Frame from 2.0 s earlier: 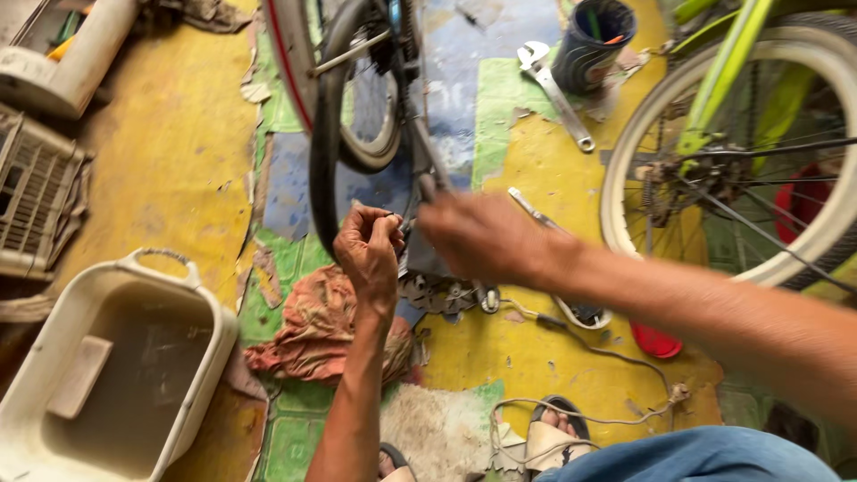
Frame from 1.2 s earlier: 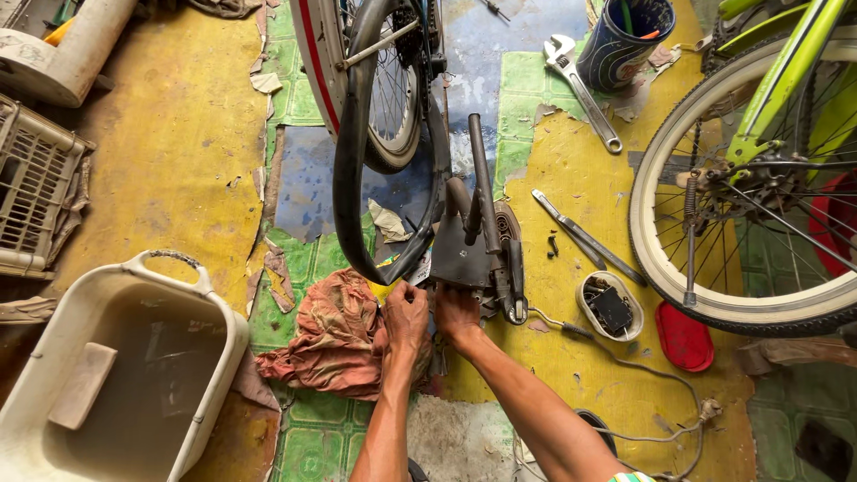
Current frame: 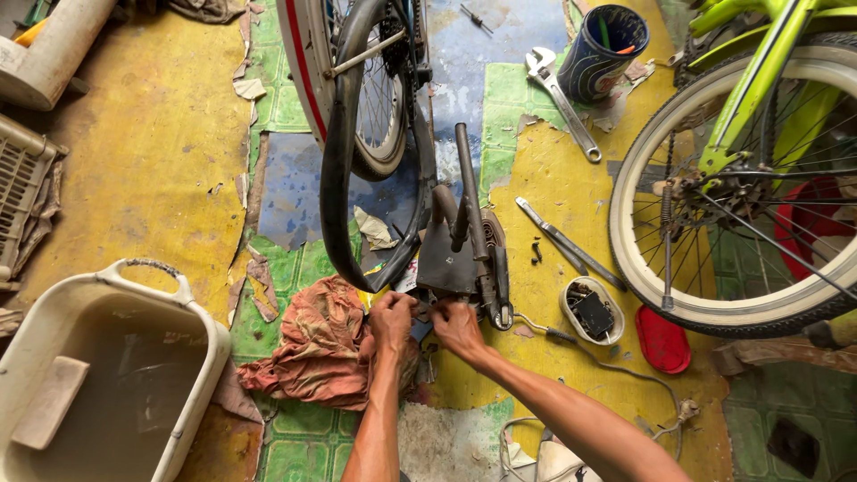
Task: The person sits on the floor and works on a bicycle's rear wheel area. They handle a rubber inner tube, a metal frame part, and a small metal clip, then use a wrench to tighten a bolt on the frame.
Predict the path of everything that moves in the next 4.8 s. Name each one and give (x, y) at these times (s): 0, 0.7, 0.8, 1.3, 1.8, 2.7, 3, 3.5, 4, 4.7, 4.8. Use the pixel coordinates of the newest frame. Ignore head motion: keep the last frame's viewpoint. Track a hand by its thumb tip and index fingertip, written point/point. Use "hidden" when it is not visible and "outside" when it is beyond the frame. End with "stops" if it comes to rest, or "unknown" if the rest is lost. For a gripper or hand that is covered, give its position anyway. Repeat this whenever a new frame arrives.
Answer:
black rubber inner tube: (336, 234) (336, 234) (336, 234) (336, 234) (336, 234) (338, 227) (331, 220) (321, 192) (313, 163) (333, 118) (350, 110)
left hand: (410, 293)/(414, 296) (423, 281)/(424, 284) (426, 281)/(427, 287) (430, 277)/(434, 281) (439, 281)/(444, 288) (370, 267)/(356, 270) (345, 250)/(344, 252) (332, 222)/(328, 201) (328, 178)/(328, 150) (334, 108)/(329, 87) (354, 102)/(350, 77)
right hand: (431, 307)/(430, 310) (477, 283)/(492, 276) (481, 276)/(495, 271) (463, 278)/(461, 269) (453, 286)/(451, 278) (476, 268)/(478, 255) (463, 265)/(465, 268) (461, 172)/(455, 171) (401, 182)/(371, 176) (444, 107)/(441, 104) (472, 82)/(470, 78)

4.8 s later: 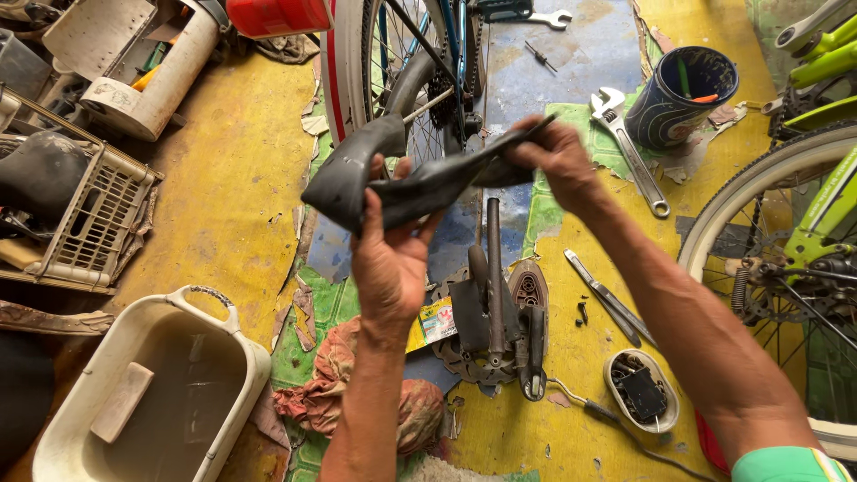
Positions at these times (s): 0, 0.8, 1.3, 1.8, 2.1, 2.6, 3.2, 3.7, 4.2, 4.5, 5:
black rubber inner tube: (375, 194) (431, 287) (432, 315) (427, 325) (421, 329) (407, 290) stops
dark metal tube-patching press with lever: (493, 315) (493, 315) (493, 315) (493, 315) (493, 315) (493, 315) (499, 306) (497, 294) (495, 274) (492, 293) (492, 293)
grey power cord: (649, 449) (649, 449) (649, 449) (649, 449) (649, 449) (649, 449) (649, 449) (649, 449) (649, 449) (649, 449) outside
left hand: (373, 197)/(375, 166) (480, 304)/(459, 267) (479, 337)/(470, 294) (436, 338)/(473, 304) (439, 332)/(472, 307) (437, 348)/(444, 354) (471, 332)/(474, 331) (471, 323)/(474, 321) (470, 298)/(474, 296) (448, 314)/(432, 305) (431, 379)/(426, 379)
right hand: (512, 155)/(510, 149) (551, 306)/(520, 275) (544, 334)/(526, 318) (537, 343)/(521, 321) (528, 333)/(516, 283) (518, 324)/(524, 303) (490, 346)/(476, 349) (487, 338)/(478, 338) (487, 323)/(482, 322) outside/(580, 469) outside

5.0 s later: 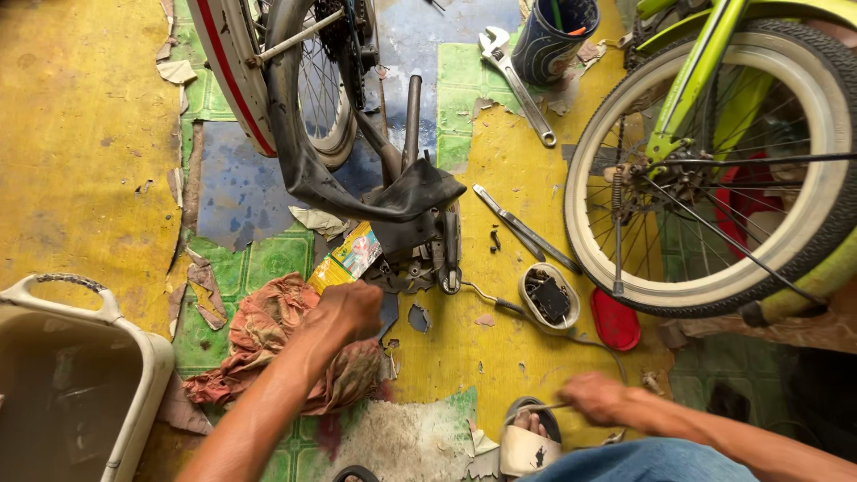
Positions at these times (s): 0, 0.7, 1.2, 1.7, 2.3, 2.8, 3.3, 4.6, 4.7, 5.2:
black rubber inner tube: (335, 198) (335, 198) (335, 198) (335, 198) (363, 203) (344, 225) (348, 239) (336, 232) stops
grey power cord: (589, 402) (509, 306) stops
left hand: (366, 316)/(360, 318) (350, 312)/(340, 274) (330, 305)/(308, 286) (403, 333)/(381, 308) (379, 195)/(407, 212) (375, 217)/(366, 200) (365, 255)/(361, 233) (380, 239)/(385, 238) stops
right hand: (572, 399)/(558, 400) (483, 124)/(464, 121) (476, 158)/(487, 174) (555, 264)/(525, 299) (446, 172)/(417, 186) (448, 210)/(441, 200) (458, 233)/(451, 213) (430, 222)/(440, 227) (430, 224)/(437, 226) (430, 229)/(435, 225)

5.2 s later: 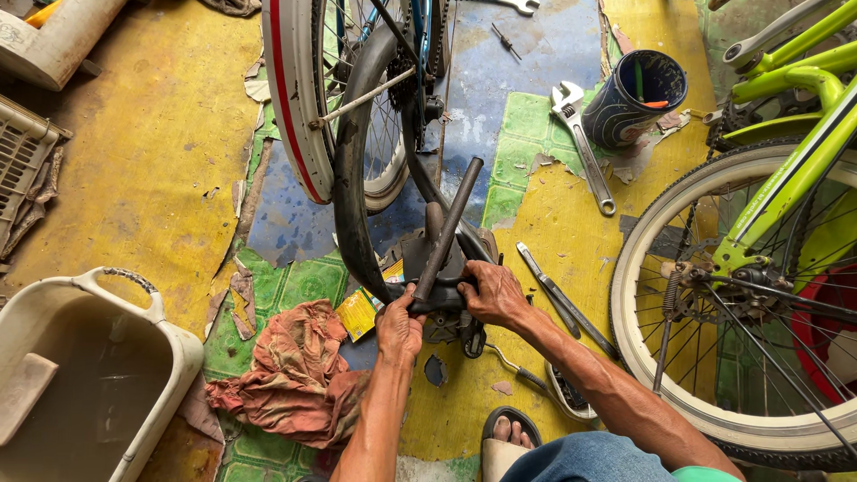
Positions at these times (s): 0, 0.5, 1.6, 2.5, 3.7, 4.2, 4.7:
black rubber inner tube: (370, 277) (369, 271) (359, 253) (344, 261) (357, 277) stops
left hand: (409, 285)/(412, 285) (416, 281)/(411, 307) (349, 209)/(359, 211) (403, 270)/(377, 286) (394, 288)/(396, 296) (419, 301)/(419, 297) (421, 300)/(420, 295)

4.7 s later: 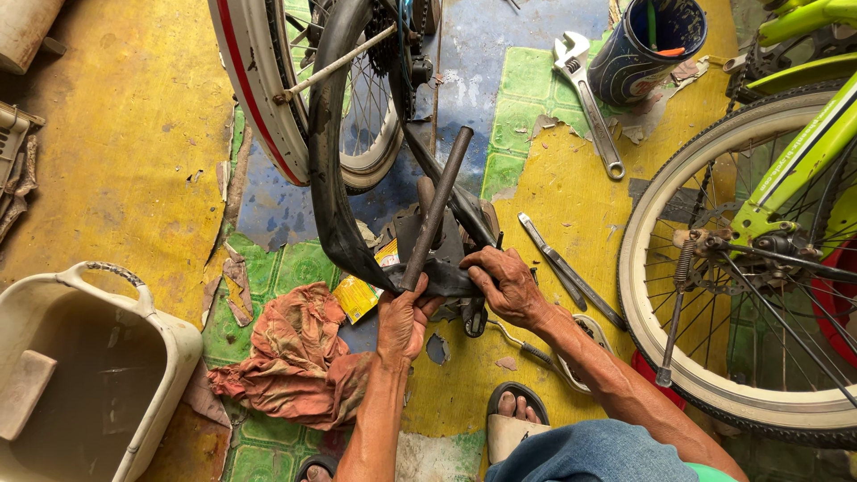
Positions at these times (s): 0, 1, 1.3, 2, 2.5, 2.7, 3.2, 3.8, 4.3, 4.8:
small foil-backed tire patch: hidden hidden hidden hidden hidden (478, 285) (480, 292) (484, 299) (485, 308) (483, 307)
left hand: (419, 279)/(418, 274) (420, 283)/(415, 287) (425, 279)/(425, 274) (418, 284)/(420, 285) (457, 291)/(465, 294) (468, 289)/(475, 283) (467, 295)/(480, 292) (473, 299)/(481, 300) (475, 302)/(486, 312) (469, 302)/(482, 311)
right hand: (470, 271)/(465, 266) (499, 280)/(510, 265) (479, 272)/(478, 262) (458, 257)/(451, 259) (476, 278)/(481, 272) (481, 292)/(486, 285) (495, 304)/(495, 289) (492, 308)/(495, 301) (493, 312)/(498, 309) (495, 317)/(495, 310)

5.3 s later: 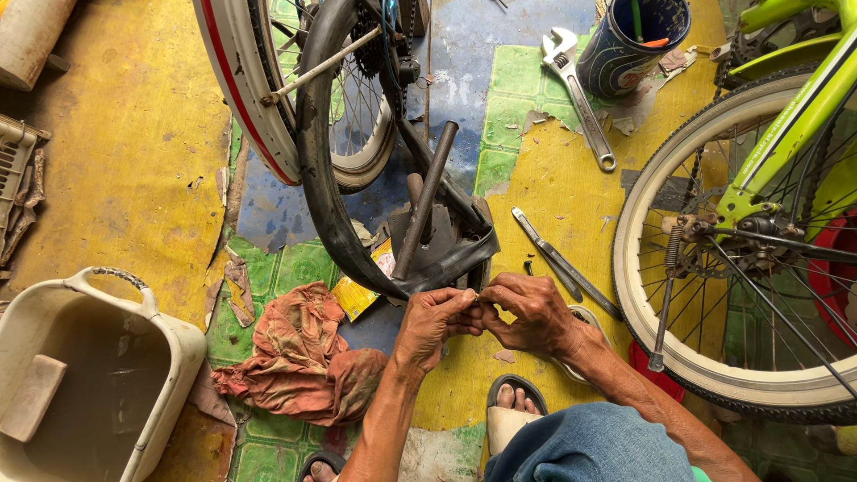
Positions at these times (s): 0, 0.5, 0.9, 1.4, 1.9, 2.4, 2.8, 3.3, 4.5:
left hand: (467, 292)/(477, 302) (468, 297)/(477, 307) (465, 298)/(475, 305) (468, 297)/(476, 304) (466, 296)/(474, 302) (468, 295)/(478, 303) (465, 293)/(475, 300) (469, 296)/(479, 301) (449, 293)/(460, 295)
right hand: (484, 309)/(483, 300) (479, 313)/(480, 304) (484, 312)/(482, 304) (481, 307)/(479, 301) (480, 307)/(481, 301) (483, 300)/(485, 298) (479, 306)/(480, 298) (480, 304)/(490, 300) (495, 331)/(487, 327)

